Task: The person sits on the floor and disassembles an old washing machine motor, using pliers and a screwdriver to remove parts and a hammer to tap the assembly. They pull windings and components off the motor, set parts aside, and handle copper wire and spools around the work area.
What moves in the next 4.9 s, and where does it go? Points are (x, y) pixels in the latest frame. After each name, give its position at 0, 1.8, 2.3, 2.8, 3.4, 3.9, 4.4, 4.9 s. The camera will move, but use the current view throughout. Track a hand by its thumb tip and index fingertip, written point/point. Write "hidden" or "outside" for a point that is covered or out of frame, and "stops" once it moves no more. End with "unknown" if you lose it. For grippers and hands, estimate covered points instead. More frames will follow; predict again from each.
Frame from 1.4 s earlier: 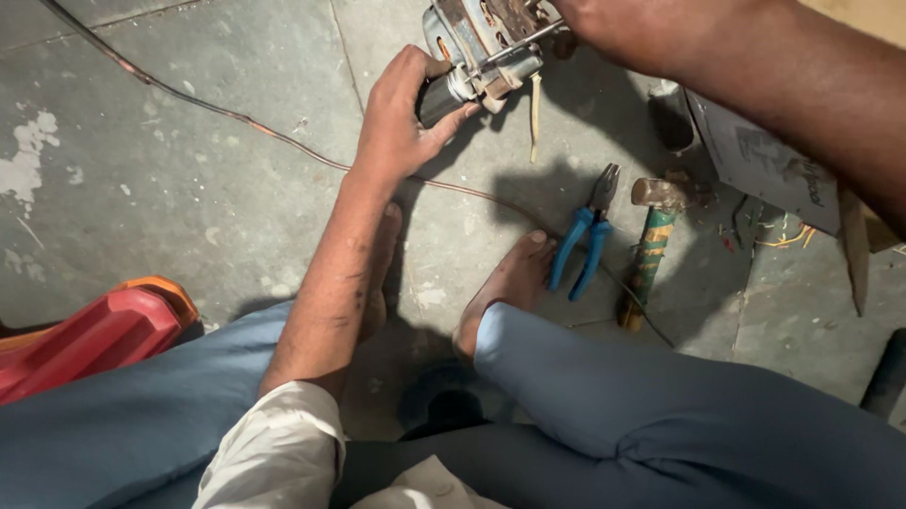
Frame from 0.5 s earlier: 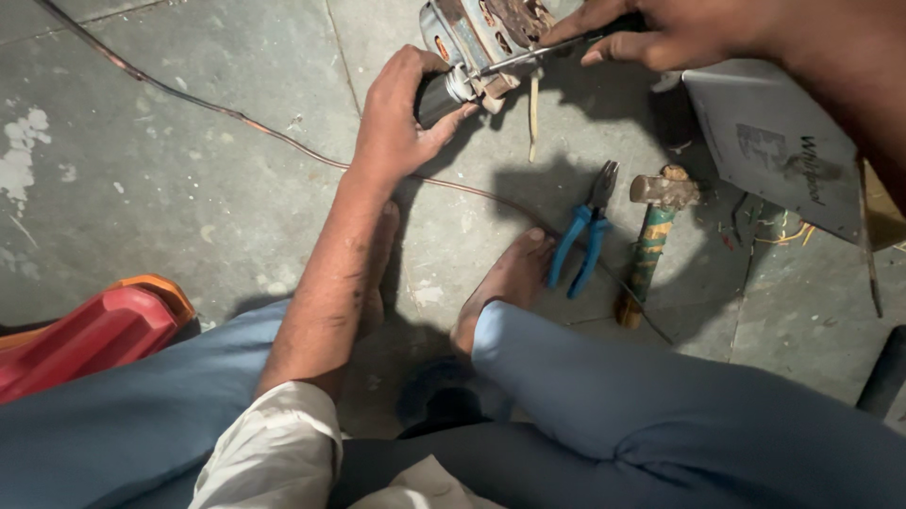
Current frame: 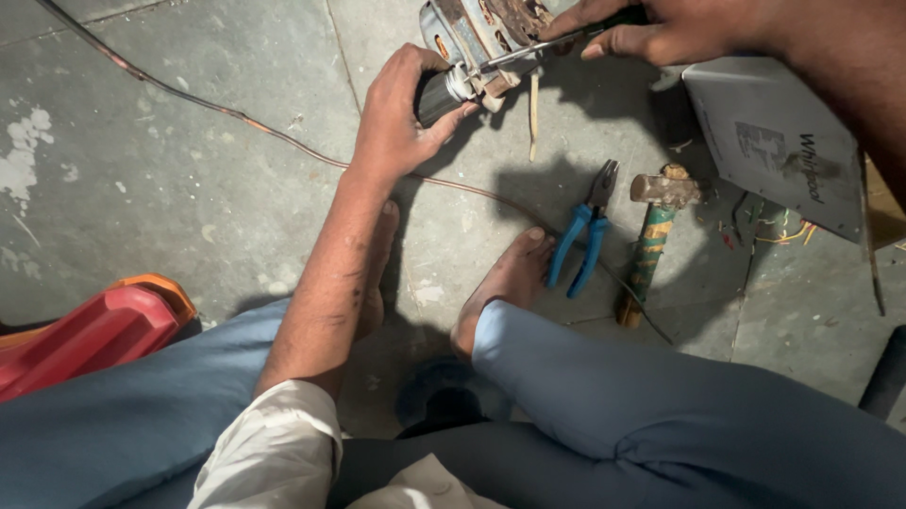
rusty metal washing machine motor: (484, 38) (488, 18) (479, 28) (480, 14) (459, 79) (471, 50) (468, 51) (479, 77)
black cylinder with white ends: (442, 95) (446, 62) (434, 82) (428, 54) (416, 153) (435, 129) (413, 137) (394, 148)
green-handled screwdriver: (578, 34) (545, 0) hidden hidden (494, 173) (573, 176) stops
left hand: (471, 109)/(441, 70) (475, 88)/(444, 51) (469, 97)/(437, 61) (469, 82)/(434, 41) (446, 133)/(426, 108) (453, 125)/(432, 89) (421, 113)/(424, 116) (402, 153)/(388, 128)
right hand: (595, 62)/(558, 37) (601, 6)/(602, 8) unknown

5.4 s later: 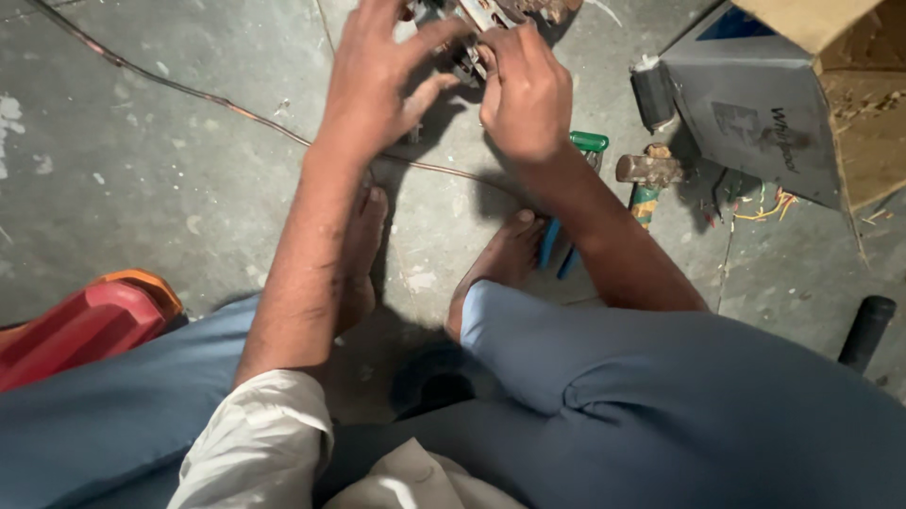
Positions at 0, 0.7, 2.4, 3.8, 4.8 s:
rusty metal washing machine motor: (467, 21) (505, 17) (464, 18) outside (468, 26)
black cylinder with white ends: (408, 133) (408, 133) (408, 133) (625, 77) (613, 99)
black cylinder with white ends: (653, 96) (653, 96) (637, 109) (638, 42) (638, 42)
left hand: (444, 85)/(448, 31) (482, 58)/(476, 27) (464, 33)/outside (477, 61)/(473, 45) (490, 82)/(490, 67)
right hand: (491, 57)/(486, 40) (675, 86)/(671, 86) (643, 122)/(630, 100) (541, 109)/(544, 64) (549, 107)/(560, 72)

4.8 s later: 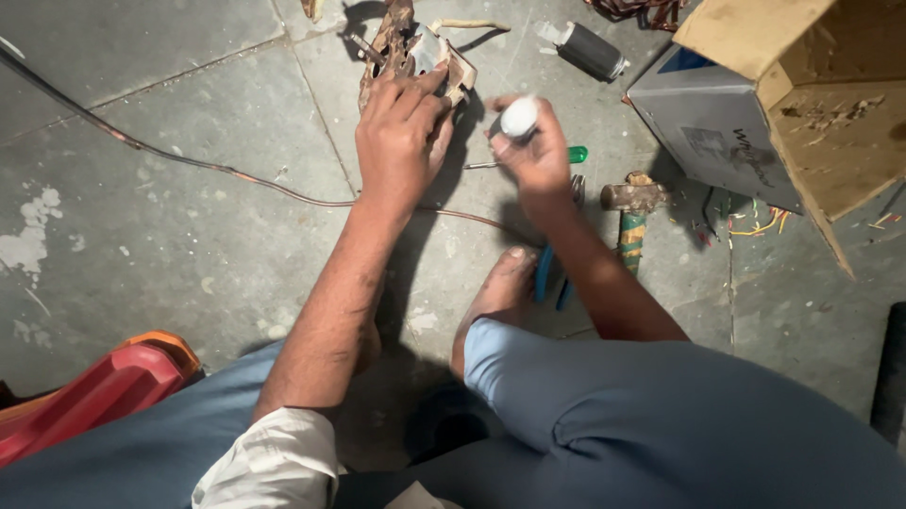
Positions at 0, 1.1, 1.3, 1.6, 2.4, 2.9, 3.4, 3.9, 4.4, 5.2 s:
rusty metal washing machine motor: (418, 71) (420, 66) (420, 67) (417, 70) (414, 86) (414, 86) (415, 88) (413, 95) (414, 111) (408, 103)
black cylinder with white ends: (518, 122) (597, 132) (596, 131) (516, 137) (482, 143) (482, 139) (482, 139) (471, 146) (484, 159) (479, 153)
left hand: (447, 117)/(442, 104) (446, 120)/(439, 108) (446, 119)/(439, 108) (443, 127)/(440, 112) (439, 148)/(445, 120) (451, 145)/(447, 119) (467, 152)/(448, 118) (480, 155)/(445, 127) (473, 170)/(446, 148) (453, 153)/(441, 127)
right hand: (507, 134)/(512, 101) (629, 129)/(568, 109) (628, 133)/(570, 105) (505, 156)/(514, 108) (470, 156)/(479, 113) (470, 152)/(482, 106) (474, 149)/(483, 108) (474, 155)/(484, 121) (483, 163)/(503, 139) (488, 157)/(502, 130)

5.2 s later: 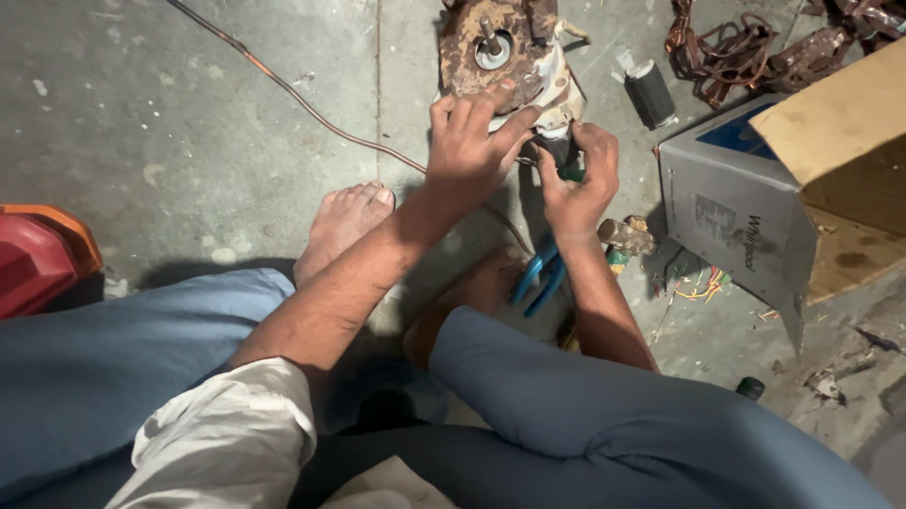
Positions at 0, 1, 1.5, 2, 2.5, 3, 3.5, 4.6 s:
rusty metal washing machine motor: (507, 68) (523, 71) (528, 72) (541, 89) (520, 54) (518, 53) (530, 87) (499, 87)
black cylinder with white ends: (556, 147) (561, 152) (571, 144) (575, 159) (607, 119) (604, 135) stops
blue-handled pliers: (541, 271) (541, 271) (541, 271) (541, 271) (541, 271) (565, 251) (575, 259) (550, 217)
left hand: (523, 136)/(534, 108) (524, 145)/(550, 104) (531, 138)/(511, 43) (537, 154)/(532, 43) (499, 99)/outside (523, 97)/outside (448, 125)/(507, 101) (515, 52)/(502, 19)
right hand: (542, 153)/(573, 133) (550, 157)/(577, 135) (560, 149)/(590, 123) (553, 155)/(589, 135) (601, 139)/(625, 101) (554, 249)/(595, 237) (566, 275)/(575, 261) (534, 269)/(521, 242)

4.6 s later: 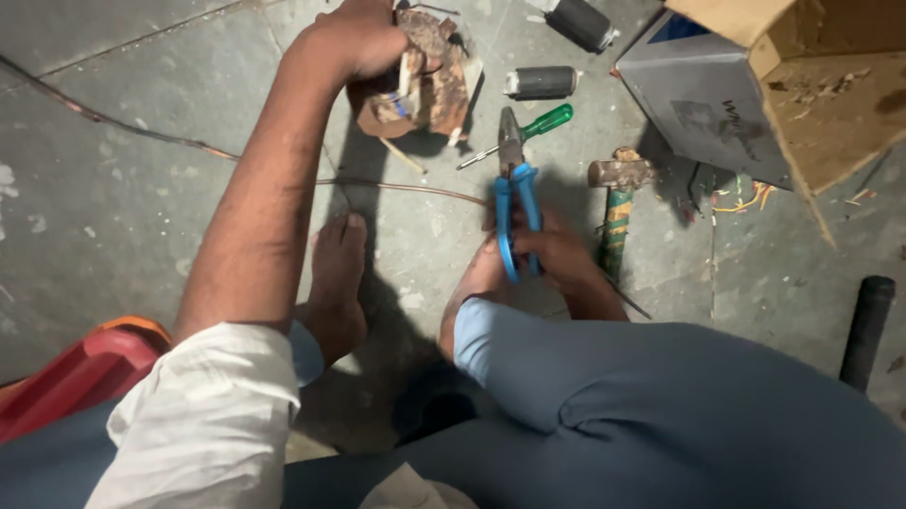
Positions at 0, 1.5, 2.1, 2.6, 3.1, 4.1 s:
rusty metal washing machine motor: (418, 82) (342, 73) (355, 63) (367, 53) (350, 138) (349, 141)
blue-handled pliers: (515, 187) (551, 181) (559, 179) (560, 174) (506, 157) (476, 190)
left hand: (410, 44)/(395, 17) (241, 135)/(248, 112) unknown
right hand: (514, 244)/(495, 222) (546, 231)/(533, 190) (552, 229)/(535, 188) (553, 224)/(538, 185) (510, 220)/(490, 174) (505, 230)/(485, 165)

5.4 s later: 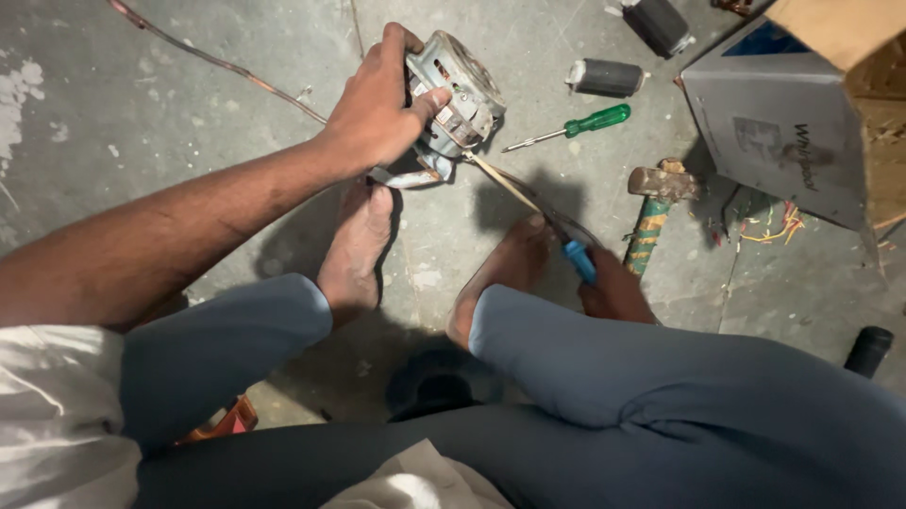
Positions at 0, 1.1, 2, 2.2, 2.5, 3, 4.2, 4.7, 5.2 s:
rusty metal washing machine motor: (450, 99) (453, 96) (451, 92) (450, 94) (447, 100) (460, 88) (475, 95) (473, 97) hidden
blue-handled pliers: (569, 246) (563, 157) (558, 155) (546, 165) (536, 176) (558, 143) (570, 131) (562, 137) (549, 154)
left hand: (443, 96)/(411, 43) (462, 132)/(431, 37) (465, 128)/(429, 41) (459, 125)/(421, 46) (457, 136)/(417, 55) (463, 146)/(429, 20) (471, 140)/(496, 54) (467, 137)/(491, 58) unknown
right hand: (584, 292)/(580, 262) (602, 211)/(587, 130) (581, 199)/(587, 165) (563, 205)/(563, 171) (547, 218)/(558, 182) (576, 186)/(586, 157) (588, 169)/(602, 145) (580, 169)/(598, 141) (549, 183)/(578, 159)

